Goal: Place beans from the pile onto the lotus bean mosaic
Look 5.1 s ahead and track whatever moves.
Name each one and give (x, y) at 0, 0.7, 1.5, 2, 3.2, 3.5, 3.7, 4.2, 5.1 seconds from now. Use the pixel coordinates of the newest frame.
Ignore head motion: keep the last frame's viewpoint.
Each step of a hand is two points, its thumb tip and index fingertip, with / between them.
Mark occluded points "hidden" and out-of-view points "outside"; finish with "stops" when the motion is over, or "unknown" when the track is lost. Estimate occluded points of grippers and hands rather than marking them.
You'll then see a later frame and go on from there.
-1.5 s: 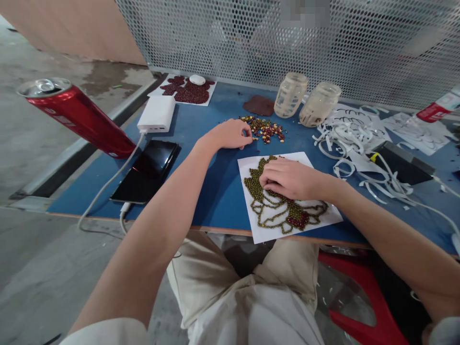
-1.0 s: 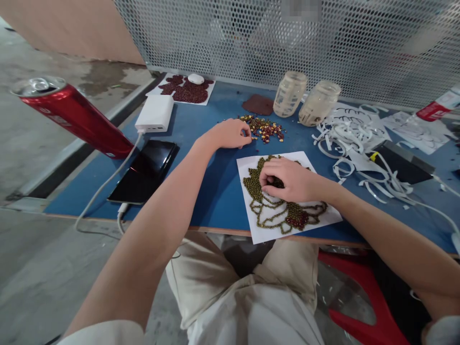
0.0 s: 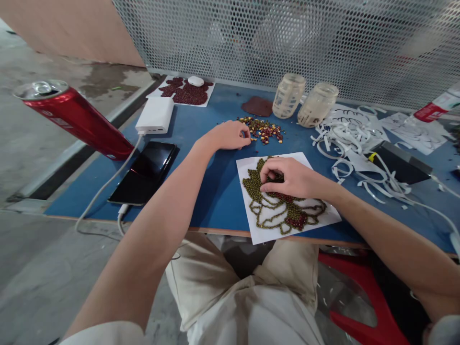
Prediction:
right hand: (261, 188)/(267, 185) (277, 123)/(277, 125) (258, 139)/(257, 143) (261, 190)/(264, 196) (266, 142)/(272, 141) (264, 125)/(263, 125) (260, 128)/(259, 129) (260, 128)/(260, 131) (267, 179)/(270, 180)

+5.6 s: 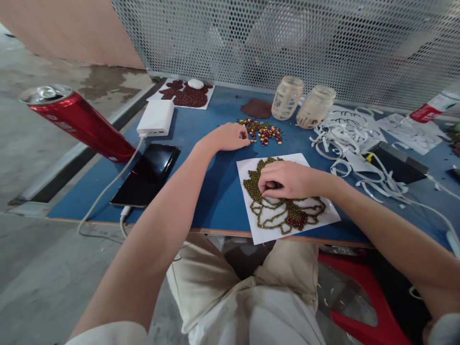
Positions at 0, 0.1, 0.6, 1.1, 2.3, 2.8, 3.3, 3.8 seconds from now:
right hand: (262, 196)/(267, 197) (262, 195)/(267, 193) (259, 194)/(265, 190) (260, 135)/(259, 136) (261, 131)/(261, 132) (261, 130)/(262, 135) (259, 128)/(256, 128) (259, 129)/(257, 132)

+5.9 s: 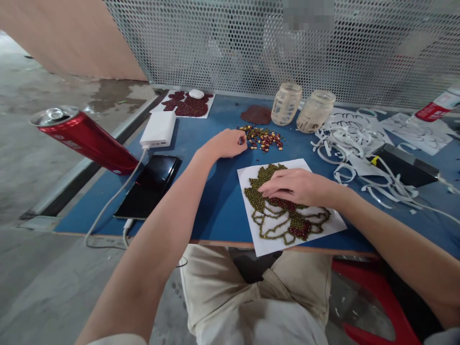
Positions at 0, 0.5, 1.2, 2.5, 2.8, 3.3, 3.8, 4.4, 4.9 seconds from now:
small bean: hidden hidden hidden hidden hidden (249, 138) (280, 145) (270, 195) hidden
left hand: (244, 147)/(244, 149) (244, 147)/(244, 149) (244, 147)/(245, 149) (242, 136)/(242, 135) (248, 137)/(250, 137) (248, 138)/(247, 141) (282, 148)/(276, 158) (260, 143)/(260, 145) (254, 140)/(256, 141)
right hand: (268, 196)/(257, 198) (268, 199)/(260, 196) (265, 197)/(261, 191) (275, 162)/(280, 164) (273, 163)/(277, 165) (274, 162)/(276, 164) (279, 150)/(280, 148) (271, 195)/(274, 196) (266, 203)/(268, 207)

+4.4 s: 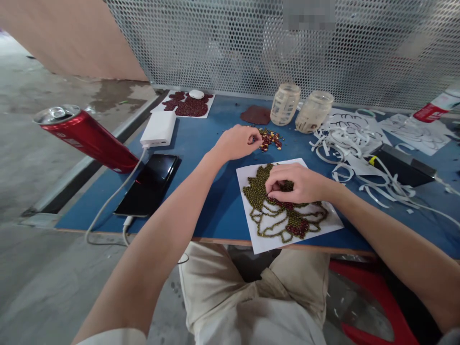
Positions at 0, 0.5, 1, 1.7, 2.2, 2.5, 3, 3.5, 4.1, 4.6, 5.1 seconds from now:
small bean: hidden hidden hidden hidden hidden hidden (256, 142) (274, 150) (273, 164) (265, 200) hidden
left hand: (259, 143)/(259, 145) (253, 140)/(255, 141) (252, 140)/(253, 141) (248, 137)/(253, 135) (251, 137)/(252, 138) (249, 144)/(250, 143) (255, 143)/(254, 144) (281, 151)/(277, 159) (269, 146)/(269, 152) (265, 144)/(268, 149) (263, 144)/(266, 151)
right hand: (269, 193)/(271, 195) (264, 202)/(266, 206) (259, 204)/(266, 202) (271, 163)/(276, 166) (269, 166)/(273, 169) (270, 166)/(273, 168) (272, 160)/(275, 162) (274, 152)/(274, 153) (275, 165)/(275, 169) (264, 200)/(268, 203) (259, 202)/(267, 198)

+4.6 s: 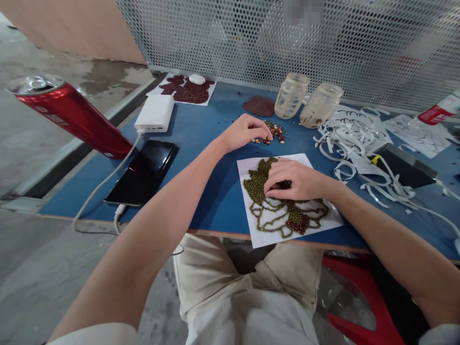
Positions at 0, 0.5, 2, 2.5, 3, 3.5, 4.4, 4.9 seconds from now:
small bean: hidden hidden (260, 129) (285, 137) (267, 179) (265, 188) hidden hidden
left hand: (268, 135)/(270, 142) (266, 136)/(269, 143) (260, 133)/(259, 137) (292, 138)/(281, 147) (269, 125)/(274, 130) (268, 127)/(271, 131) (265, 125)/(267, 130) (260, 116)/(262, 121)
right hand: (265, 194)/(269, 197) (260, 196)/(268, 193) (276, 154)/(279, 154) (287, 139)/(283, 139) (269, 178)/(270, 182) (265, 190)/(267, 193) (261, 195)/(269, 189) (271, 163)/(287, 167)

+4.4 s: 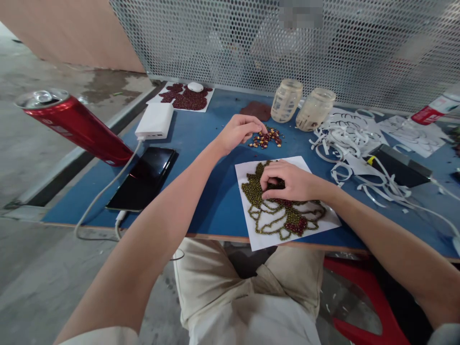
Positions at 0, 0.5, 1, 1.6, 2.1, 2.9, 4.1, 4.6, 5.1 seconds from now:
small bean: hidden hidden hidden (255, 136) (276, 139) (265, 194) hidden hidden hidden
left hand: (262, 130)/(263, 134) (257, 121)/(258, 126) (249, 134)/(253, 134) (253, 138)/(253, 138) (276, 141)/(270, 148) (266, 137)/(268, 140) (266, 140)/(269, 144) (251, 137)/(253, 137) (254, 139)/(255, 138)
right hand: (260, 198)/(267, 192) (268, 167)/(283, 170) (271, 178)/(282, 179) (269, 181)/(280, 180) (276, 150)/(279, 142) (266, 195)/(265, 198) (264, 189)/(273, 188) (268, 183)/(274, 181) (267, 183)/(273, 183)

